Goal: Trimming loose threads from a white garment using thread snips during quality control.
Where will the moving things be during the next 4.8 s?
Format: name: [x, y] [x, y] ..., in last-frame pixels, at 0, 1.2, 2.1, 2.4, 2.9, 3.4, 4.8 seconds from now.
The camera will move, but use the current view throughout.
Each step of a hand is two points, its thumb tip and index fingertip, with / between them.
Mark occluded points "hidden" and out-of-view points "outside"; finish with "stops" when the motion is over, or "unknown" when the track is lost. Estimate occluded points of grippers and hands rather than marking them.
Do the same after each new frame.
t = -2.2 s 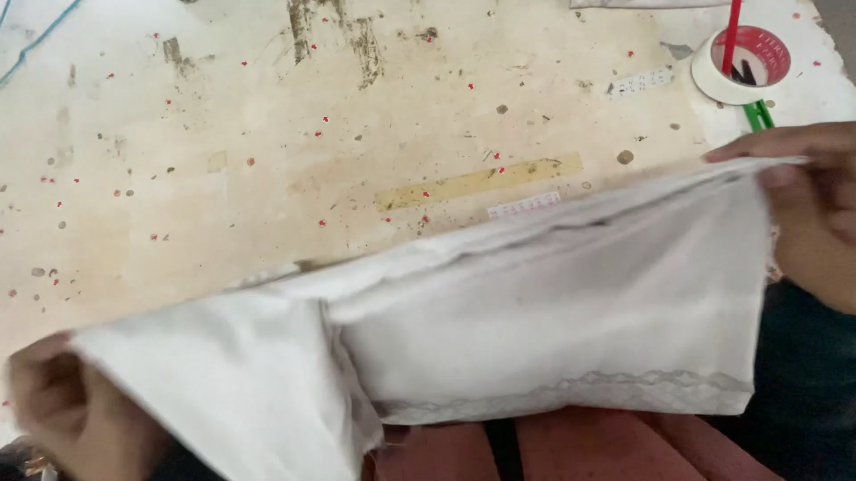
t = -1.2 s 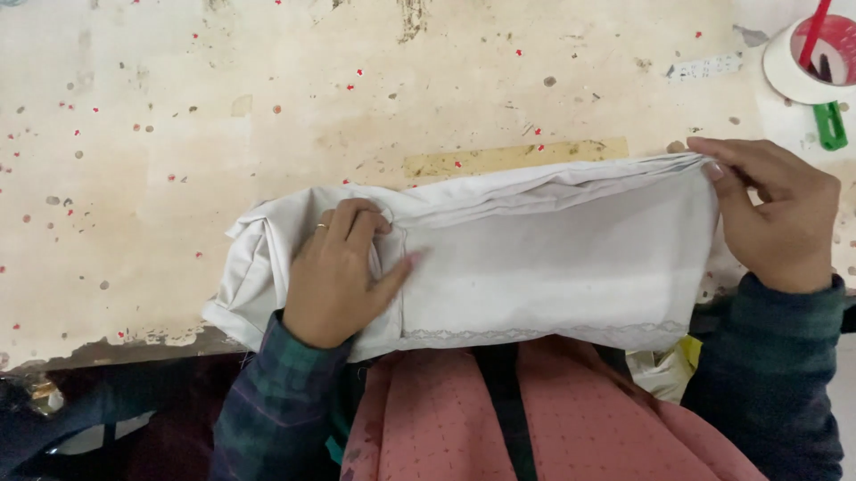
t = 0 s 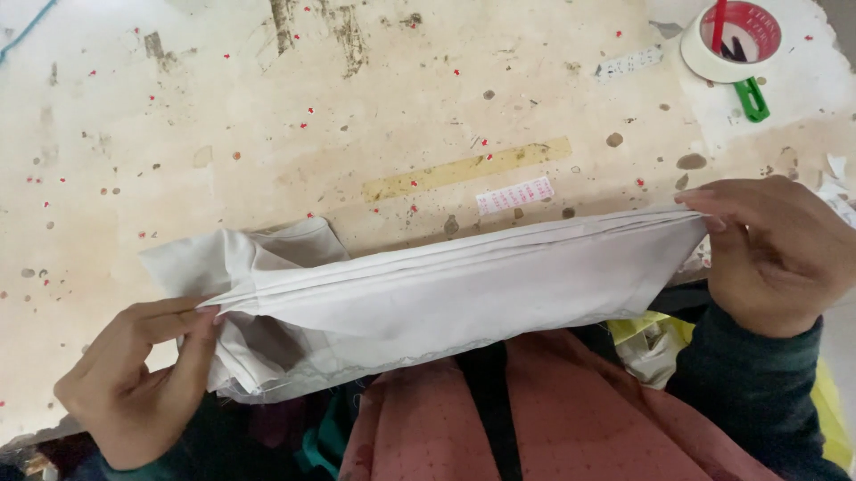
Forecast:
white garment: [421, 301] [422, 309] [294, 125] [386, 196] [396, 205] [427, 172] [406, 194]
left hand: [214, 302]/[204, 316] [225, 342]/[219, 336] [47, 271]/[79, 247] [408, 332]/[405, 296] [269, 306]/[299, 256] [252, 283]/[250, 249] [288, 185]/[273, 222]
right hand: [713, 198]/[693, 196] [669, 225]/[667, 222] unknown

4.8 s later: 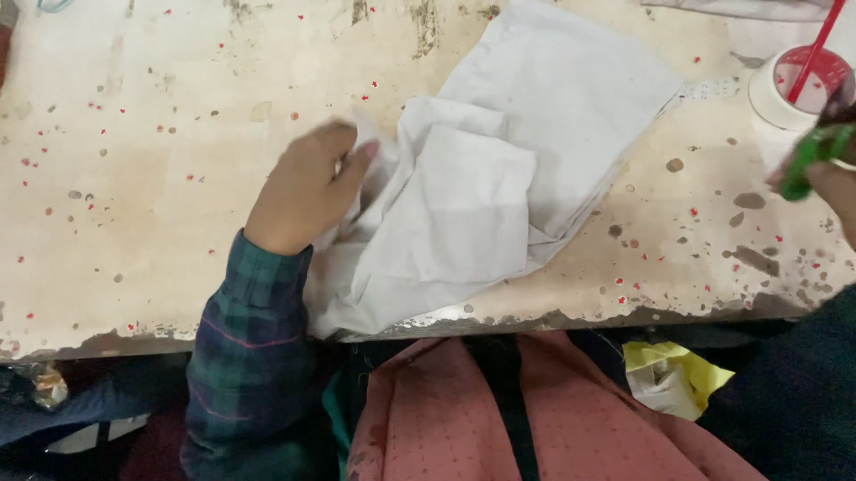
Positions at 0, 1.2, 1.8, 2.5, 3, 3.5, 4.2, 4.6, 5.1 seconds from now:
white garment: [481, 180] [522, 140] [514, 128] stops
green thread snips: [819, 144] [591, 118] [559, 203] [560, 179] [557, 180] [555, 183] [545, 201] [543, 195] [543, 194]
left hand: [371, 151]/[347, 184] [489, 170]/[506, 181] [486, 152]/[492, 183] [488, 149]/[507, 162] [490, 152]/[514, 156] [488, 153]/[513, 154] [488, 155]/[503, 171] stops
right hand: [757, 154]/[770, 143] [546, 131]/[554, 134] [502, 193]/[509, 188] [544, 175]/[521, 177] [543, 178]/[524, 170] [542, 182]/[528, 171] [535, 198]/[517, 192] stops

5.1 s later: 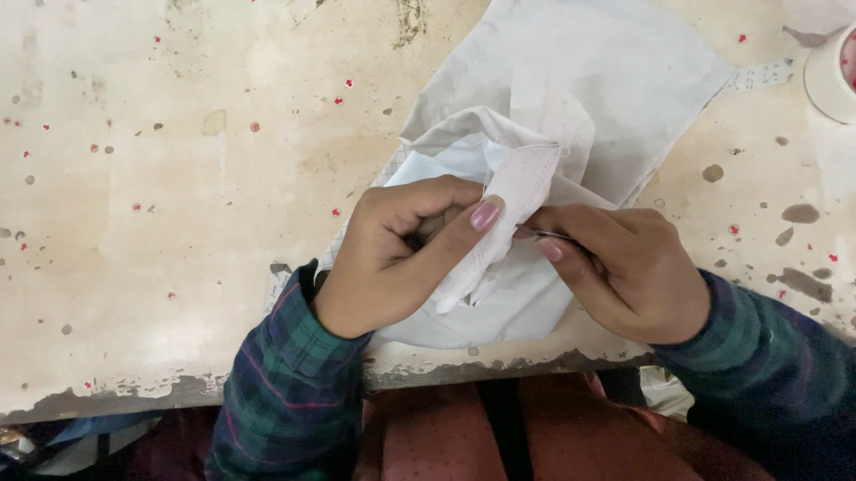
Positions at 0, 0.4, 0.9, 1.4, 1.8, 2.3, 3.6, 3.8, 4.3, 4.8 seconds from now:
green thread snips: [562, 238] [560, 240] [537, 272] [617, 197] [669, 171] [556, 276] [514, 272] [512, 275] [513, 275] [531, 278]
left hand: [491, 212]/[515, 219] [497, 217]/[510, 230] [507, 224]/[495, 260] [511, 228]/[510, 249] [514, 235]/[478, 266] [492, 208]/[450, 259] [494, 212]/[465, 254] stops
right hand: [552, 247]/[527, 227] [552, 248]/[531, 229] [539, 264]/[526, 242] [571, 211]/[590, 199] [614, 156]/[621, 183] [544, 276]/[525, 265] [521, 286]/[510, 262] [522, 288]/[508, 266] [520, 287]/[508, 266] [524, 283]/[512, 282]

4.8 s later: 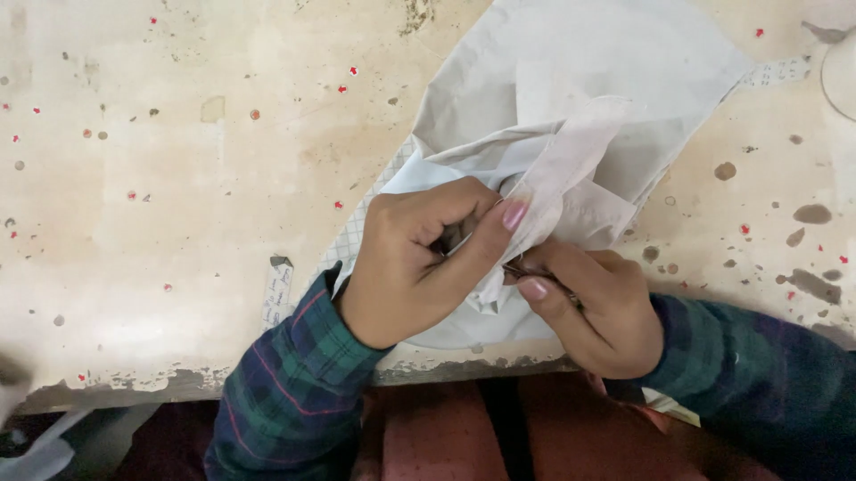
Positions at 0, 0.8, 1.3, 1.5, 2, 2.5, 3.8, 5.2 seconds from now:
green thread snips: [542, 278] [545, 268] [548, 267] [566, 267] [629, 259] [810, 106] [552, 274] [565, 255]
left hand: [514, 208]/[482, 256] [513, 210]/[482, 258] [514, 210]/[478, 258] [517, 212]/[485, 257] [522, 214]/[495, 262] [542, 231]/[535, 256] [524, 213]/[523, 242] [522, 214]/[522, 239]
right hand: [535, 283]/[521, 281] [543, 276]/[528, 257] [547, 274]/[529, 263] [573, 266]/[547, 255] [565, 268]/[693, 269] [781, 82]/[754, 67] [554, 282]/[533, 264] [564, 264]/[545, 249]

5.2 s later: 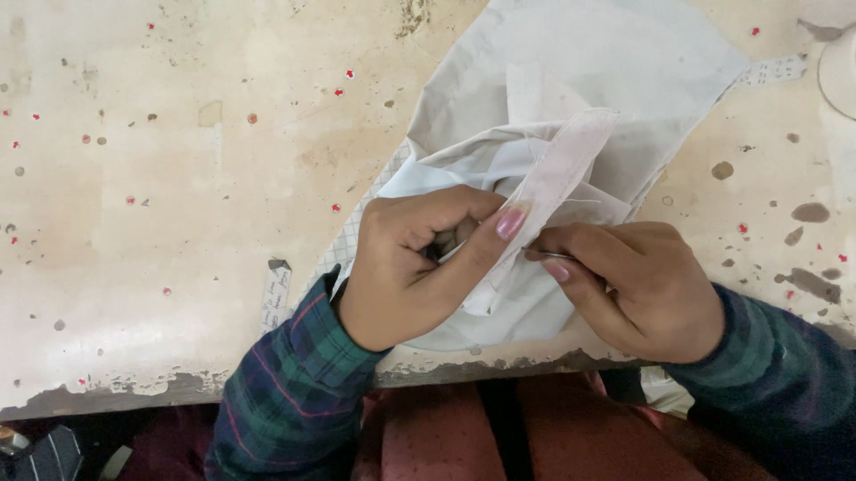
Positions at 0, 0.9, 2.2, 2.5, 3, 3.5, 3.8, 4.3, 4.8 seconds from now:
white garment: [542, 167] [542, 168] [541, 164] [545, 169] [570, 170] [569, 171] [548, 172] [539, 162] [542, 160]
green thread snips: [559, 257] [598, 264] [647, 230] [790, 133] [802, 89] [783, 94] [750, 137] [539, 229] [551, 230]
left hand: [513, 216]/[514, 241] [516, 220]/[509, 249] [531, 229]/[528, 255] [529, 230]/[520, 261] [490, 246]/[478, 234] [489, 243]/[485, 254] [511, 244]/[517, 242] [486, 213]/[495, 207] [493, 215]/[516, 203]
right hand: [558, 265]/[539, 251] [569, 259]/[554, 243] [590, 214]/[603, 209] [732, 113]/[739, 115] [740, 100]/[728, 155] [747, 65]/[720, 89] [673, 136]/[760, 70] [525, 245]/[514, 212] [555, 245]/[522, 226]

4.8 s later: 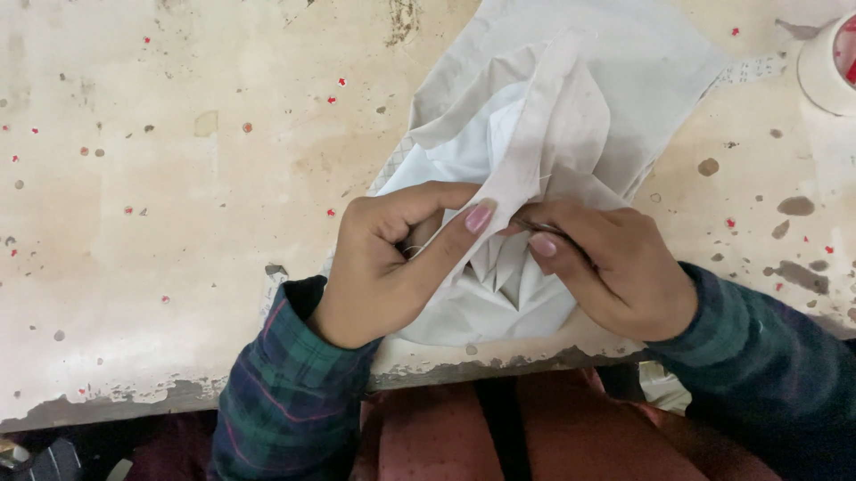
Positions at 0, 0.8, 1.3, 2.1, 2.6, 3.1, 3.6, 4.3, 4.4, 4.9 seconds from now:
green thread snips: [542, 228] [543, 226] [550, 231] [559, 231] [531, 265] [613, 244] [562, 314] [521, 265] [516, 268] [515, 268]
left hand: [482, 214]/[505, 202] [489, 216]/[510, 212] [501, 230]/[499, 239] [509, 221]/[514, 229] [508, 230]/[509, 239] [516, 222]/[520, 229] [512, 216]/[513, 229] [498, 213]/[500, 238] stops
right hand: [545, 243]/[513, 226] [542, 241]/[521, 225] [544, 242]/[529, 239] [553, 236]/[542, 254] [534, 250]/[532, 240] [540, 247]/[564, 219] [540, 307]/[541, 316] [524, 276]/[504, 262] stops

